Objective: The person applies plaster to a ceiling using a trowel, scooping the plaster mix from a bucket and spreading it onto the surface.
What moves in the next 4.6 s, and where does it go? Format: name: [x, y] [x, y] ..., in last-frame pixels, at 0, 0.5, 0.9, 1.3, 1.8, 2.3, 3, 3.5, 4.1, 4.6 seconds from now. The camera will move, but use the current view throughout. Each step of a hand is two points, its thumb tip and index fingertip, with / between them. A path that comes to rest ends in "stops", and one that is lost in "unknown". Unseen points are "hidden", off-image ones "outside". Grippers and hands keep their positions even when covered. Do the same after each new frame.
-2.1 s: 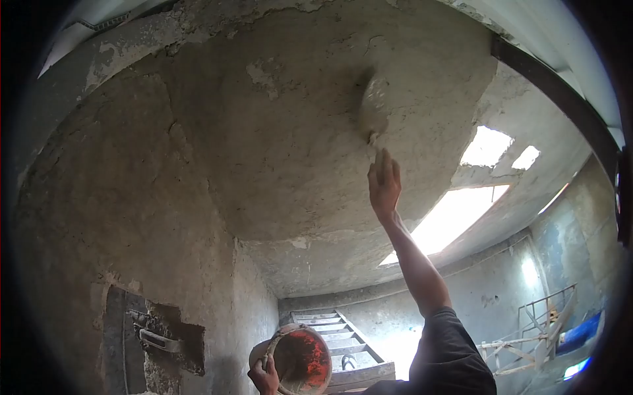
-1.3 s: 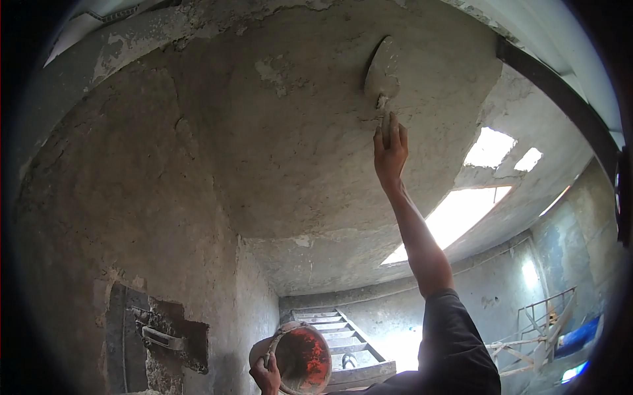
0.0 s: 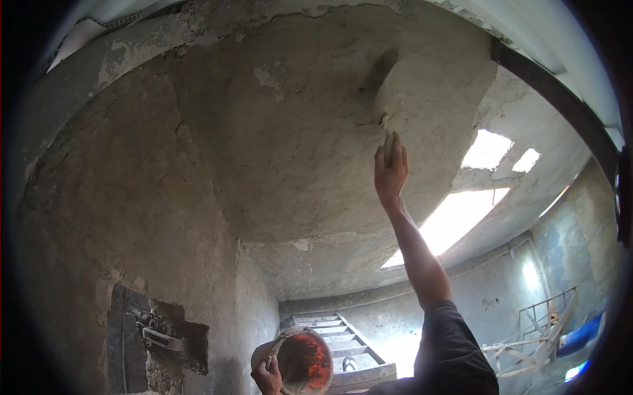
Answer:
pointed plastering trowel: [390, 98] [302, 98] [302, 85] [342, 71] [369, 81] [296, 256] [365, 366] [342, 369] [350, 375] [372, 237]
orange plaster bucket: [297, 361] [295, 361] [294, 362] [293, 363] [293, 364] [298, 361] [327, 361] [356, 366] [348, 358] [314, 358]
left hand: [272, 357]/[268, 361] [272, 355]/[268, 363] [272, 356]/[268, 363] [269, 358]/[267, 366] [270, 358]/[267, 366] [274, 358]/[270, 364] [302, 351]/[293, 360] [333, 352]/[321, 362] [315, 347]/[308, 356] [279, 358]/[274, 366]
right hand: [381, 148]/[394, 131] [324, 153]/[328, 130] [316, 141]/[322, 120] [344, 129]/[352, 110] [354, 130]/[368, 113] [326, 282]/[331, 269] [373, 372]/[373, 365] [372, 372]/[365, 366] [387, 380]/[377, 371] [379, 282]/[378, 266]

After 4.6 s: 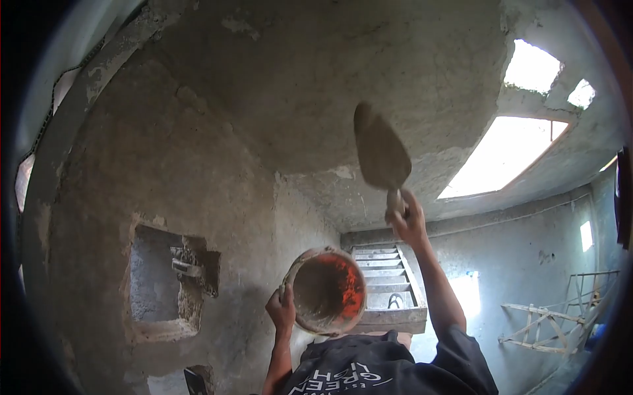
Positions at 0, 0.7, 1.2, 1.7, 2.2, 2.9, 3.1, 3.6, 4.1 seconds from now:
pointed plastering trowel: [384, 158] [369, 56] [390, 55] [380, 56] [338, 78] [332, 81] [350, 45] [308, 51] [310, 47]
orange plaster bucket: [326, 290] [313, 287] [324, 286] [325, 288] [327, 288] [330, 287] [329, 288] [325, 290] [324, 291]
right hand: [392, 210]/[393, 192] [367, 110]/[377, 94] [386, 101]/[401, 89] [383, 104]/[395, 89] [359, 125]/[365, 105] [358, 125]/[361, 104] [364, 97]/[373, 79] [337, 99]/[339, 78] [340, 93]/[344, 72]

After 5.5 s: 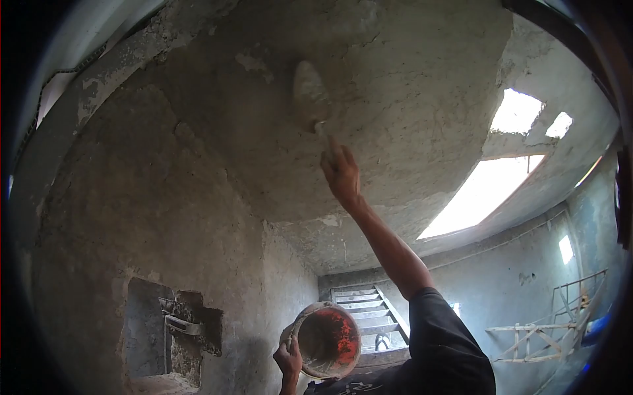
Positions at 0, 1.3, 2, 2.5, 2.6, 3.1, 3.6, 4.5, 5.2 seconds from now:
pointed plastering trowel: [312, 101] [322, 166] [364, 177] [320, 162] [304, 147] [277, 150] [291, 133] [354, 351] [347, 359]
orange plaster bucket: [323, 341] [321, 340] [323, 342] [318, 342] [316, 344] [310, 345] [304, 347] [330, 351] [364, 361]
left hand: [295, 337]/[291, 343] [294, 339]/[291, 344] [293, 340]/[291, 344] [292, 341]/[290, 347] [292, 341]/[290, 348] [289, 343]/[288, 350] [285, 344]/[286, 352] [306, 341]/[301, 348] [337, 348]/[324, 359]
right hand: [323, 158]/[332, 135] [335, 202]/[345, 191] [345, 194]/[339, 199] [318, 208]/[322, 202] [315, 195]/[322, 181] [304, 190]/[306, 171] [317, 179]/[318, 160] [382, 367]/[382, 356] [379, 363]/[376, 360]

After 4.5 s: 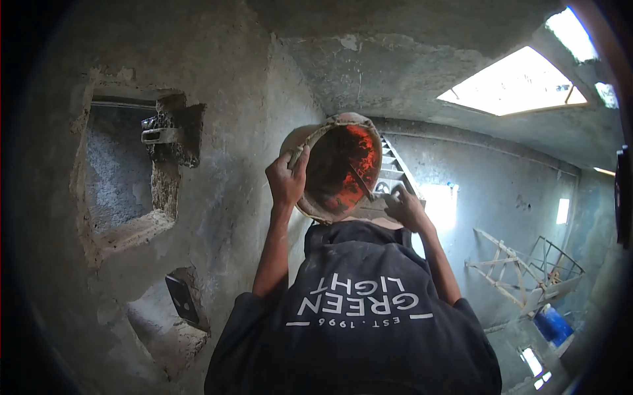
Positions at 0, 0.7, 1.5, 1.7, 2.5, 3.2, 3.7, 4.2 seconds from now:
pointed plastering trowel: [359, 180] [351, 186] [371, 186] [383, 137] hidden hidden hidden outside
orange plaster bucket: [333, 168] [377, 181] [369, 158] [341, 146] [303, 150] [306, 150] [305, 154] [305, 158]
left hand: [306, 149]/[299, 160] [346, 150]/[327, 164] [325, 126]/[315, 140] [300, 136]/[294, 137] [277, 146]/[280, 157] [281, 146]/[284, 159] [279, 152]/[282, 163] [280, 154]/[283, 164]
right hand: [387, 209]/[390, 194] [386, 200]/[384, 195] [409, 215]/[402, 209] [414, 182]/[406, 174] unknown

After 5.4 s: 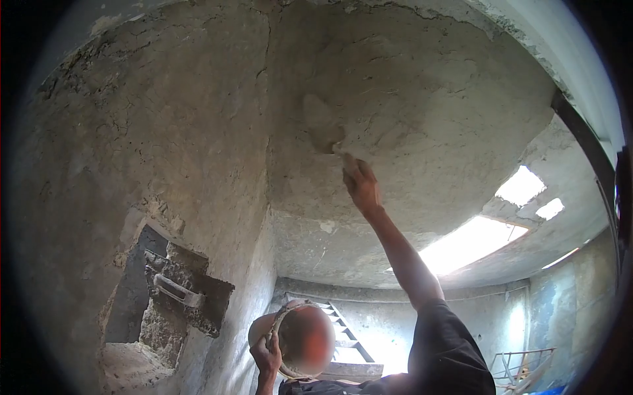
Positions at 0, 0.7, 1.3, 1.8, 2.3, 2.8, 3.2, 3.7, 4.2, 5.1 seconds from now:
pointed plastering trowel: [324, 128] [329, 125] [338, 131] [314, 112] [371, 80] [398, 98] [315, 136] [320, 151] [350, 252] [428, 75]
right hand: [347, 175]/[348, 155] [343, 176]/[345, 158] [355, 181]/[353, 162] [331, 163]/[333, 143] [368, 136]/[376, 120] [387, 144]/[398, 130] [335, 180]/[335, 162] [342, 186]/[340, 171] [364, 273]/[366, 272] [436, 136]/[446, 121]

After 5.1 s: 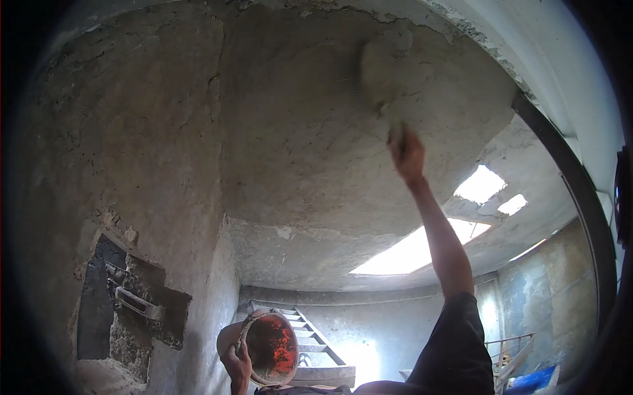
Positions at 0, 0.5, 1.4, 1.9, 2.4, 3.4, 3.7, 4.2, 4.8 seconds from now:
pointed plastering trowel: [382, 79] [340, 97] [381, 47] [379, 41] [307, 37] [378, 79] [391, 52] [435, 68] [415, 89]
right hand: [389, 139]/[399, 124] [362, 145]/[367, 130] [372, 92]/[380, 93] [366, 87]/[377, 84] [315, 91]/[324, 86] [375, 130]/[385, 123] [380, 97]/[392, 95] [420, 103]/[427, 104] [400, 133]/[405, 130]

